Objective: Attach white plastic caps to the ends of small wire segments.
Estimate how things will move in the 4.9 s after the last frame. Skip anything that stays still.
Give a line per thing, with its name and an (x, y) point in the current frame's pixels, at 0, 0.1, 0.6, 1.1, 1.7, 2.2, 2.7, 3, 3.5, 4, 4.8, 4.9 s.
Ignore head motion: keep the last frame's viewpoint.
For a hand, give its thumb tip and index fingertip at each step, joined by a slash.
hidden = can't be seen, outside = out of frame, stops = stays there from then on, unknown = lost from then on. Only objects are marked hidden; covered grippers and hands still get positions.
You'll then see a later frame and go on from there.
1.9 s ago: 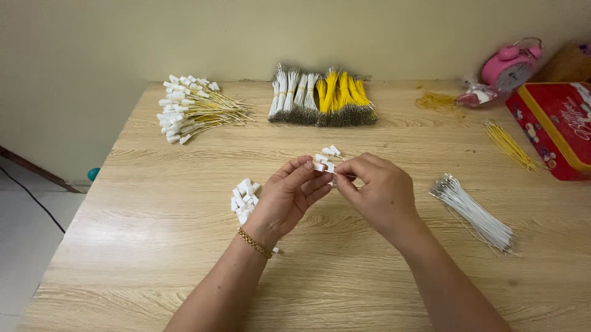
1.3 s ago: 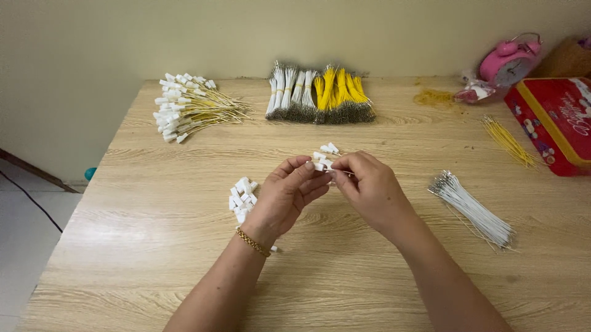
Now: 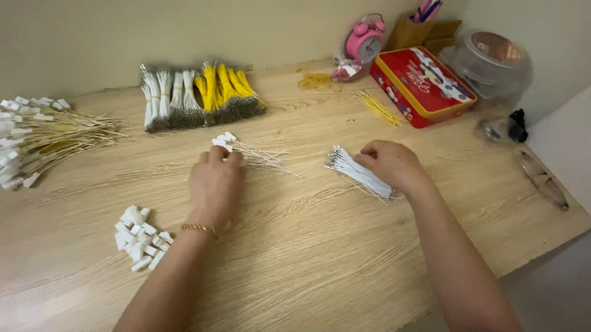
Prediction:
white wire segment: hidden hidden hidden hidden (216, 189) (203, 188) (213, 200) (212, 200) (214, 203) (217, 202) (217, 192) (225, 173)
white plastic cap: hidden hidden hidden hidden hidden hidden (189, 203) (188, 206) (194, 211) (194, 210) (199, 197) (208, 178)
left hand: (239, 170)/(235, 162) (262, 174)/(264, 167) (241, 213)/(245, 201) (180, 247)/(170, 228) (184, 257)/(177, 250) (202, 239)/(203, 240) (183, 212)/(185, 194) (172, 204)/(185, 192) (172, 202)/(193, 200) (170, 201)/(192, 204) (178, 197)/(179, 191) (195, 218)/(178, 199)
right hand: (360, 160)/(365, 157) (362, 163)/(366, 158) (348, 179)/(355, 179) (357, 143)/(355, 133) (209, 201)/(205, 197) (207, 192)/(209, 196) (207, 206)/(211, 208) (209, 204)/(211, 207) (206, 208)/(210, 211) (210, 210)/(213, 207) (221, 193)/(223, 193) (227, 179)/(229, 177)

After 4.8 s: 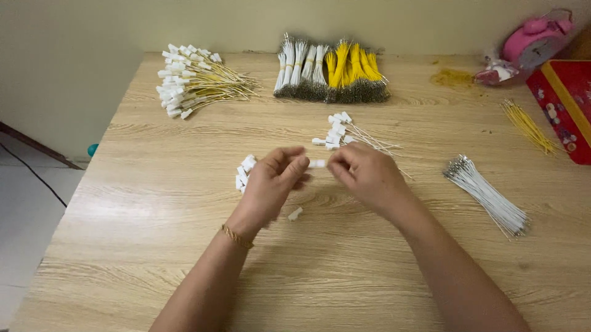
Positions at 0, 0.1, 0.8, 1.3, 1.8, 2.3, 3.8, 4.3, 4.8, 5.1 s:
white wire segment: (334, 164) (341, 149) hidden hidden hidden hidden hidden hidden hidden hidden
white plastic cap: (317, 163) (325, 149) hidden hidden hidden hidden hidden hidden hidden hidden
white plastic cap: (295, 214) (295, 214) (342, 201) (348, 206) (349, 201) (341, 178) (327, 180) (329, 178) stops
small bunch of white wires: hidden hidden hidden hidden (550, 142) (475, 140) (348, 169) (364, 173) stops
left hand: (306, 158)/(303, 153) (311, 181)/(298, 160) (332, 205)/(334, 201) (338, 213)/(341, 207) (335, 210)/(339, 203) (334, 182)/(339, 180) (323, 176)/(328, 177) (319, 177)/(329, 167) stops
right hand: (338, 166)/(338, 166) (342, 155)/(344, 153) (469, 180)/(471, 180) (481, 174)/(482, 178) (549, 150)/(541, 147) (470, 150)/(462, 155) (341, 180)/(339, 184) (351, 184)/(352, 181) (349, 188)/(352, 186) (352, 182)/(353, 185)

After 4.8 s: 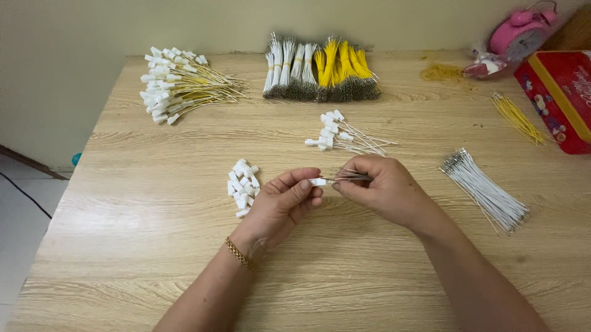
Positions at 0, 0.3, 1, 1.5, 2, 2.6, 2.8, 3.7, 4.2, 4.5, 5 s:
white plastic cap: (318, 182) (317, 179) (327, 163) (320, 157) stops
small bunch of white wires: (354, 176) (351, 174) (384, 135) (398, 128) (358, 155) (356, 161) (353, 163) (341, 166) (343, 159) (348, 143) (357, 152)
left hand: (307, 183)/(316, 172) (305, 178)/(314, 170) (326, 165)/(328, 157) (262, 168)/(259, 152) (248, 157)/(245, 149) (303, 151)/(308, 155) (306, 153)/(313, 156) (312, 156)/(315, 162) (278, 154)/(269, 137) (270, 196)/(269, 183) (306, 169)/(306, 157)
right hand: (338, 191)/(341, 188) (340, 184)/(342, 187) (386, 143)/(377, 139) (385, 136)/(388, 134) (342, 167)/(340, 164) (337, 173)/(342, 170) (332, 172)/(339, 170) (334, 174)/(336, 168) (339, 167)/(337, 164) (347, 150)/(343, 147) (347, 158)/(346, 150)

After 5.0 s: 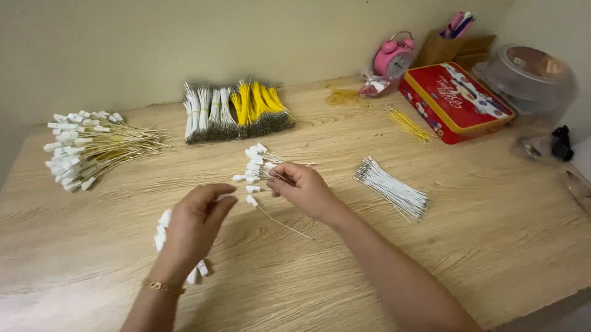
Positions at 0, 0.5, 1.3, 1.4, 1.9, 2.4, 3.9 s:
small bunch of white wires: (280, 177) (268, 190) (270, 189) (268, 192) (261, 195) (261, 195) hidden
white plastic cap: hidden (247, 201) (243, 198) (245, 199) (247, 199) (247, 196) (334, 167)
left hand: (236, 203)/(235, 191) (240, 200)/(243, 189) (238, 200)/(234, 188) (239, 201)/(235, 188) (244, 203)/(239, 192) (246, 202)/(241, 194) (344, 173)/(344, 160)
right hand: (272, 184)/(270, 177) (265, 203)/(262, 200) (265, 202)/(262, 201) (261, 204)/(259, 203) (257, 205)/(257, 209) (254, 202)/(255, 203) (499, 100)/(507, 115)

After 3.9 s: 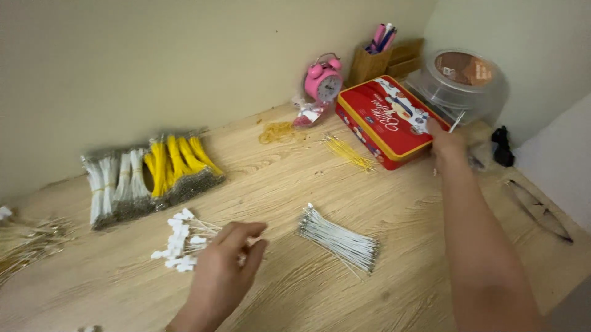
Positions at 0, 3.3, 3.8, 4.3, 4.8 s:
small bunch of white wires: hidden (138, 293) (144, 294) (170, 292) (190, 283)
right hand: (431, 119)/(442, 131) (130, 308)/(133, 306) (132, 314)/(136, 312) (157, 312)/(160, 310) (181, 307)/(196, 299)

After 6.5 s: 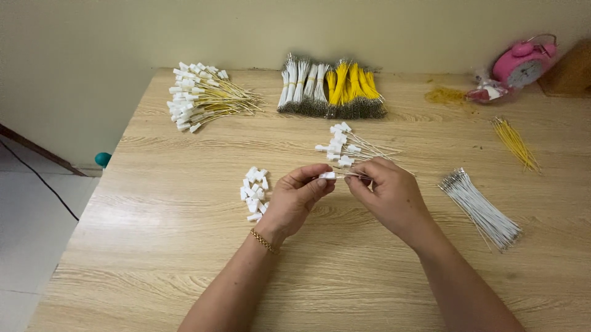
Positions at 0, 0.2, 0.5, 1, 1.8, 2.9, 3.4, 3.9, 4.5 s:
small bunch of white wires: (359, 176) (357, 176) (356, 175) (349, 176) (377, 151) (367, 168) (361, 174) stops
white plastic cap: (328, 175) (329, 177) (327, 174) (330, 177) (342, 162) stops
white plastic cap: hidden hidden hidden hidden hidden (329, 164) (341, 177) (339, 177) (329, 174)
left hand: (322, 182)/(323, 167) (325, 184)/(325, 169) (322, 181)/(323, 168) (324, 181)/(325, 170) (337, 178)/(342, 169) (321, 162)/(321, 154) (335, 174)/(338, 172) (332, 173)/(335, 176) (316, 163)/(322, 169)
right hand: (349, 181)/(351, 180) (346, 182)/(347, 180) (349, 182)/(347, 179) (342, 185)/(343, 183) (379, 159)/(372, 156) (356, 174)/(354, 166) (351, 185)/(350, 178) (347, 178)/(345, 173) (349, 185)/(347, 183)

